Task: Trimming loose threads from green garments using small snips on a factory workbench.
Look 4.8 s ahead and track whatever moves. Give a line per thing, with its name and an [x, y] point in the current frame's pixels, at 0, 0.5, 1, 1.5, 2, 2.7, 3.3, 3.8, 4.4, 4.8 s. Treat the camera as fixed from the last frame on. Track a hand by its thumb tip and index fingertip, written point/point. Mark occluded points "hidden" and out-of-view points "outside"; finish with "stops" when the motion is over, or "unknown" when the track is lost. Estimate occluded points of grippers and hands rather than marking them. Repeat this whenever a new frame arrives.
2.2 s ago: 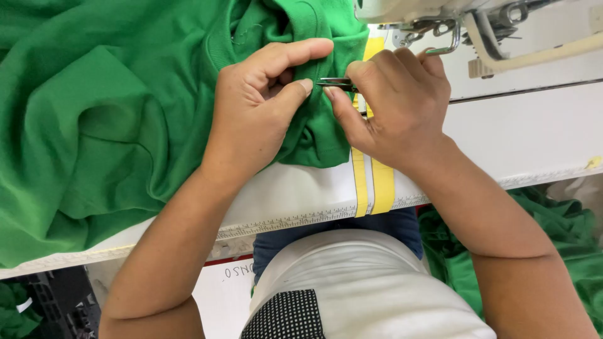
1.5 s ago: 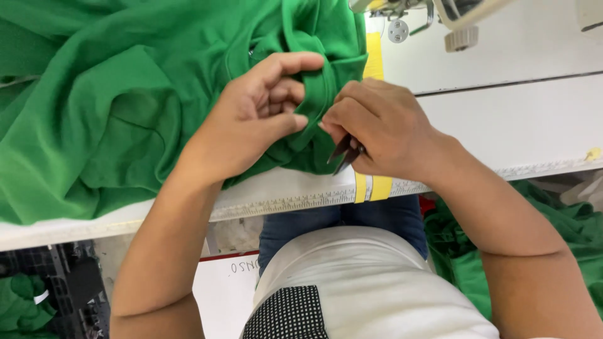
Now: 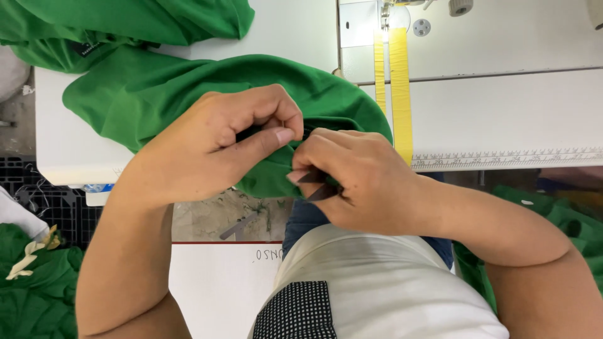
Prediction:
green T-shirt: [226, 99] [236, 88] [239, 84] [284, 125] [287, 144] [256, 89] [225, 76] [238, 74] [241, 72] [242, 70]
black thread snips: [320, 185] [335, 179] [383, 199] [469, 120] [403, 78] [360, 151] [377, 100] [377, 58] [375, 62] [374, 65]
left hand: [287, 128]/[287, 144] [295, 125]/[293, 140] [292, 121]/[295, 134] [217, 71]/[232, 85] [267, 120]/[273, 98] outside [339, 53]/[350, 33] [349, 62]/[359, 35] stops
right hand: [309, 173]/[307, 178] [299, 182]/[315, 165] [354, 182]/[343, 188] [433, 112]/[433, 128] [360, 100]/[360, 103] [365, 131]/[338, 113] [357, 112]/[369, 85] [363, 56]/[385, 61] [364, 58]/[389, 69] [368, 59]/[392, 72]

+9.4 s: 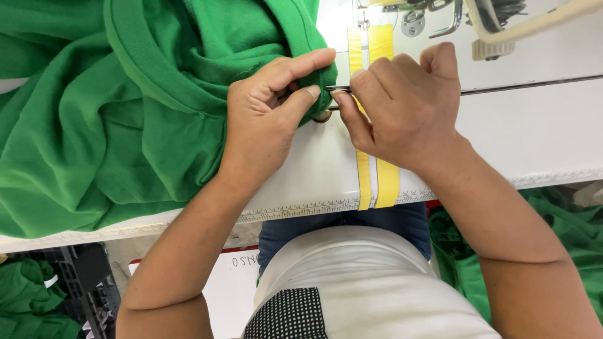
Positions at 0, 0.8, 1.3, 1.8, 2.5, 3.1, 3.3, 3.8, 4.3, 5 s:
left hand: [315, 88]/[330, 52] [314, 98]/[332, 61] [315, 91]/[330, 50] [314, 89]/[328, 49] [319, 93]/[326, 46] [322, 84]/[330, 52] [320, 83]/[329, 51] [318, 87]/[331, 55] [319, 82]/[327, 49] [318, 86]/[317, 34]
right hand: [344, 84]/[375, 101] [337, 97]/[365, 108] [342, 91]/[368, 101] [341, 88]/[372, 106] [346, 95]/[366, 102] [347, 86]/[369, 97] [346, 86]/[374, 100] [342, 89]/[366, 103] [347, 91]/[370, 102] [345, 84]/[368, 97]

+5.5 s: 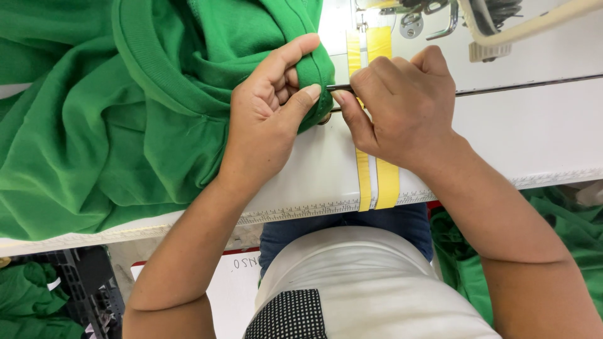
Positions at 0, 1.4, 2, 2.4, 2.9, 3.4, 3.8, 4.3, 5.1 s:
green T-shirt: [155, 118] [156, 118] [132, 140] [35, 315] outside [119, 201] [158, 138] [168, 129] [168, 128]
black thread snips: [347, 89] [344, 93] [356, 114] [315, 229] [403, 243] [319, 238] [368, 207] [346, 76] [343, 76]
left hand: [317, 89]/[316, 39] [319, 91]/[320, 42] [299, 92]/[316, 55] [221, 303]/[245, 273] outside [258, 92]/[271, 48] [302, 73]/[294, 7] [296, 78]/[292, 8] [298, 79]/[296, 9]
right hand: [342, 86]/[365, 98] [343, 89]/[373, 102] [340, 122]/[359, 116] [259, 277]/[276, 254] [326, 253]/[349, 259] [352, 216]/[337, 217] [333, 193]/[338, 148] [329, 74]/[354, 68] [328, 75]/[352, 74]

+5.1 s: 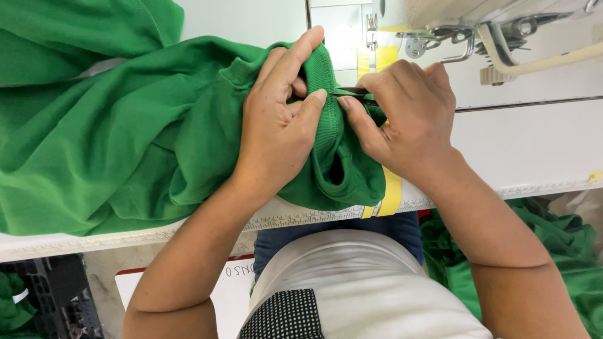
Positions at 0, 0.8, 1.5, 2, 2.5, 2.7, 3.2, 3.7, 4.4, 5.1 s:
green T-shirt: [188, 137] [188, 138] [180, 139] [146, 174] [148, 185] [219, 166] [205, 163] [215, 170] [190, 144] [189, 159]
black thread snips: [358, 93] [359, 96] [389, 157] outside outside [437, 280] [364, 327] outside [466, 168] [451, 154]
small metal bobbin case: hidden hidden hidden hidden hidden hidden hidden hidden [512, 57] [493, 203]
left hand: [316, 94]/[320, 30] [318, 96]/[320, 31] [319, 94]/[314, 33] [315, 199]/[291, 137] [330, 244]/[304, 192] [248, 282]/[188, 265] unknown
right hand: [345, 91]/[366, 92] [347, 92]/[371, 94] [347, 136]/[352, 107] [411, 299]/[384, 267] [423, 318]/[404, 317] [366, 234]/[371, 247] [288, 308]/[309, 275] [408, 265]/[418, 276] [434, 163]/[445, 141] [518, 196]/[468, 180]

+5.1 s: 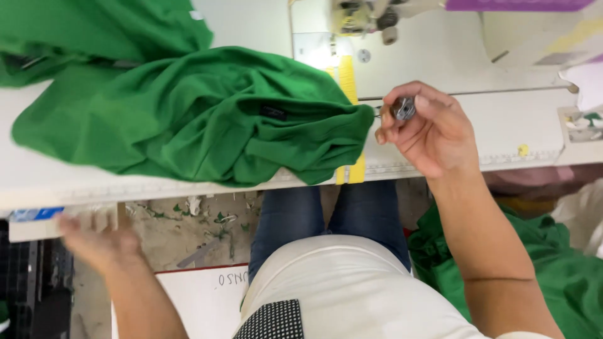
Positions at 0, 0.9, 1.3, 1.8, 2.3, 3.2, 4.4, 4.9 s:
green T-shirt: [203, 118] [203, 118] [203, 118] [203, 118] [211, 109] [229, 112] [182, 101] [193, 100]
black thread snips: [379, 112] [379, 112] [379, 112] [379, 112] [379, 112] [399, 86] [336, 64] [337, 61]
white plastic drawer: [102, 217] [59, 246] [55, 245] hidden hidden hidden hidden hidden
left hand: [64, 217]/[76, 209] [86, 278]/[103, 268] [74, 283]/[79, 266] [43, 221]/[5, 214] [343, 125]/[343, 122] [240, 141]/[231, 156] [301, 54]/[304, 35] [309, 63]/[313, 39]
right hand: [416, 100]/[390, 102] [95, 244]/[97, 242] [87, 255]/[89, 249] [313, 205]/[299, 197] [408, 106]/[389, 86] [372, 91]/[371, 95] [328, 62]/[337, 57] [325, 59]/[346, 60]

